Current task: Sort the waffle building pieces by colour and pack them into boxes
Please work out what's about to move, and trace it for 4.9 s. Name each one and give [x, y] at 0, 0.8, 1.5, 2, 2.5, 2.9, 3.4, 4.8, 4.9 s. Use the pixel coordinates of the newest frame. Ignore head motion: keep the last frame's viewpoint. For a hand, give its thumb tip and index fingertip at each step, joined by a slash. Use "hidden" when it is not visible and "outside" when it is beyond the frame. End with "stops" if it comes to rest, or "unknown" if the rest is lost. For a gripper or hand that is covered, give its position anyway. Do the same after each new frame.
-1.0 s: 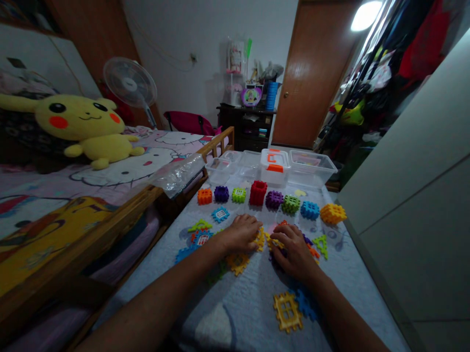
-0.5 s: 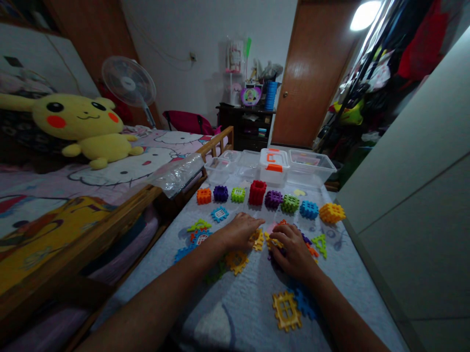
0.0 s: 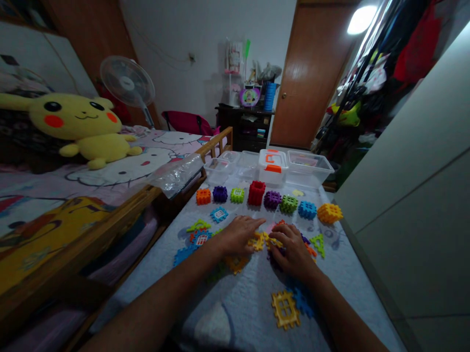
yellow square waffle piece: [256, 241] [250, 239] [334, 204] [333, 209] stops
left hand: [254, 250]/[266, 222] [212, 217]/[212, 213] stops
right hand: [273, 244]/[268, 240] [249, 247]/[253, 238] [330, 212]/[328, 200] [333, 216]/[329, 203] [333, 217]/[326, 204] [334, 217]/[330, 198] [284, 252]/[278, 246] [290, 253]/[285, 243] [287, 262]/[284, 250]

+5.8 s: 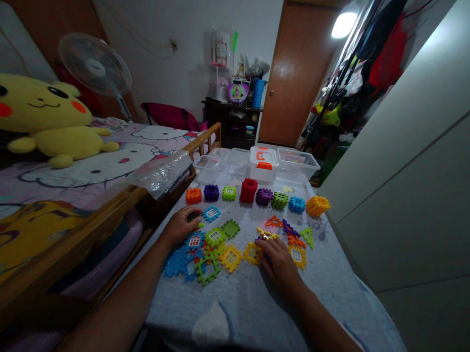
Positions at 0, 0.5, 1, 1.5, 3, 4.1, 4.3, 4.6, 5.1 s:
yellow waffle piece with white window: [297, 256] hidden hidden hidden [290, 254] [293, 250] [293, 248] [256, 254] [249, 253]
right hand: [263, 255]/[254, 244] [275, 246]/[267, 234] [287, 241]/[279, 230] [294, 249]/[289, 242] [294, 264]/[285, 247] [291, 255]/[292, 241] [289, 255]/[290, 237] [257, 265]/[254, 245] [251, 264]/[249, 250]

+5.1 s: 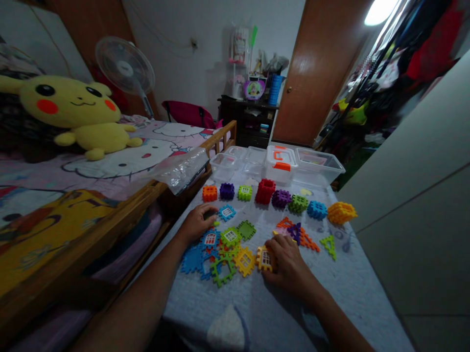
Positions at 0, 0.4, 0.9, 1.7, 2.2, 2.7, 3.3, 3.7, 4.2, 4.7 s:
yellow four-pane waffle piece: [264, 260] [263, 227] [260, 225] [344, 208] [344, 210] [341, 210] hidden hidden hidden hidden
yellow waffle piece with white window: [265, 258] [264, 225] [260, 223] [348, 205] [348, 207] [344, 207] [351, 208] stops
yellow waffle piece with white window: [245, 261] [245, 261] [245, 261] [245, 261] [245, 261] [245, 261] [245, 261] [245, 261] [244, 256] [263, 261]
left hand: [216, 217]/[218, 213] [216, 217]/[218, 213] [216, 217]/[218, 214] [217, 217]/[217, 214] [218, 217]/[217, 213] [218, 217]/[217, 213] [215, 214]/[215, 211] [215, 216]/[215, 213] [217, 216]/[217, 213] [227, 250]/[238, 231]
right hand: [267, 269]/[265, 254] [263, 235]/[264, 222] [261, 232]/[261, 221] [352, 213]/[344, 199] [349, 218]/[338, 199] [344, 216]/[337, 199] [307, 241]/[297, 232] [284, 245]/[276, 242] [251, 285]/[246, 272] [270, 251]/[266, 252]

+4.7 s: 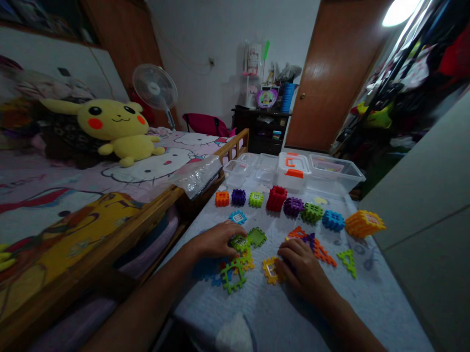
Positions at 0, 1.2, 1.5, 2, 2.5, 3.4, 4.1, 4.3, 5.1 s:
lime waffle piece with white grid: [239, 241] [258, 240] [258, 240] [258, 240] [258, 240] [261, 240] [264, 240] [264, 240] [258, 193]
lime square waffle piece: [241, 254] [241, 254] [240, 253] [238, 237] [240, 238] [260, 243] [263, 243] [263, 243] [258, 196]
left hand: [237, 256]/[248, 237] [248, 241]/[251, 231] [241, 256]/[247, 244] [240, 234]/[243, 232] [239, 247]/[242, 230] [262, 253]/[264, 235] [265, 254]/[266, 237] [264, 253]/[266, 237] [258, 202]/[260, 191]
right hand: [281, 260]/[277, 260] [288, 255]/[283, 256] [287, 256]/[281, 257] [288, 256]/[283, 257] [289, 256]/[284, 257] stops

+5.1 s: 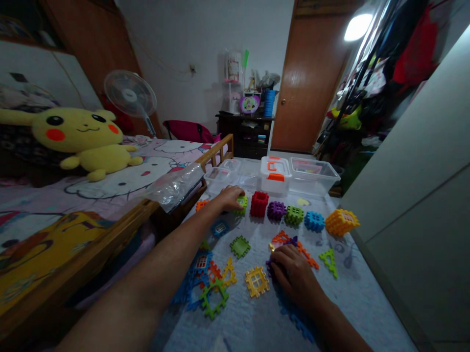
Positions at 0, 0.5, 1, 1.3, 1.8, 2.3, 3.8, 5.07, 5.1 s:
blue waffle piece with white grid: hidden [201, 263] [201, 263] [203, 262] [227, 252] [231, 255] [248, 236] [263, 242] [267, 240]
light blue waffle piece with white window: [220, 229] [220, 229] [220, 229] [220, 229] [220, 229] [220, 229] [249, 234] [264, 240] [269, 238]
left hand: [240, 210]/[243, 198] [234, 208]/[239, 191] [189, 263]/[193, 256] [200, 273]/[205, 253] [213, 255]/[222, 252] [227, 259]/[237, 245] [246, 245]/[249, 224] [207, 232]/[206, 229] [207, 232]/[206, 229]
right hand: [274, 262]/[270, 266] [274, 262]/[270, 265] [273, 263]/[268, 265] [272, 264]/[268, 266] [272, 264]/[268, 266] [272, 265]/[268, 267] [273, 264]/[269, 267] [269, 251]/[264, 233] [274, 248]/[268, 229]

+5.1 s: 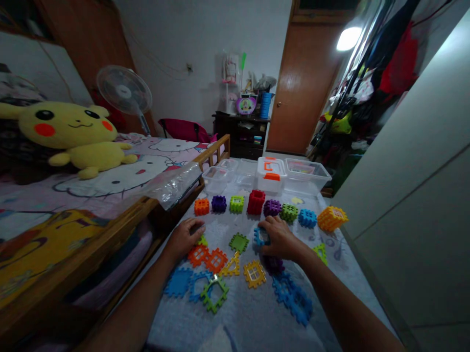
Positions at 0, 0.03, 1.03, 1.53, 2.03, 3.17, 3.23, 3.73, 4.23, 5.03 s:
blue waffle piece with white grid: [260, 238] [264, 235] [308, 213] hidden hidden hidden hidden hidden hidden hidden
light blue waffle piece with white window: [261, 236] [266, 233] [309, 211] [310, 214] [310, 214] [310, 214] [310, 214] [310, 214] [310, 214] hidden
blue four-pane waffle piece: [299, 304] [299, 304] [299, 304] [295, 298] [306, 280] [287, 284] [285, 282] [319, 278] [314, 283] [309, 211]
blue square waffle piece: [283, 286] [283, 286] [283, 286] [283, 286] [292, 276] [283, 286] [282, 285] [317, 282] [313, 287] [308, 214]
right hand: [266, 246]/[260, 229] [270, 243]/[265, 226] [310, 224]/[306, 205] [292, 324]/[285, 281] [305, 291]/[297, 265] [284, 283]/[282, 269] [281, 291]/[282, 272] [316, 281]/[318, 264] [312, 292]/[314, 275] [312, 217]/[311, 205]

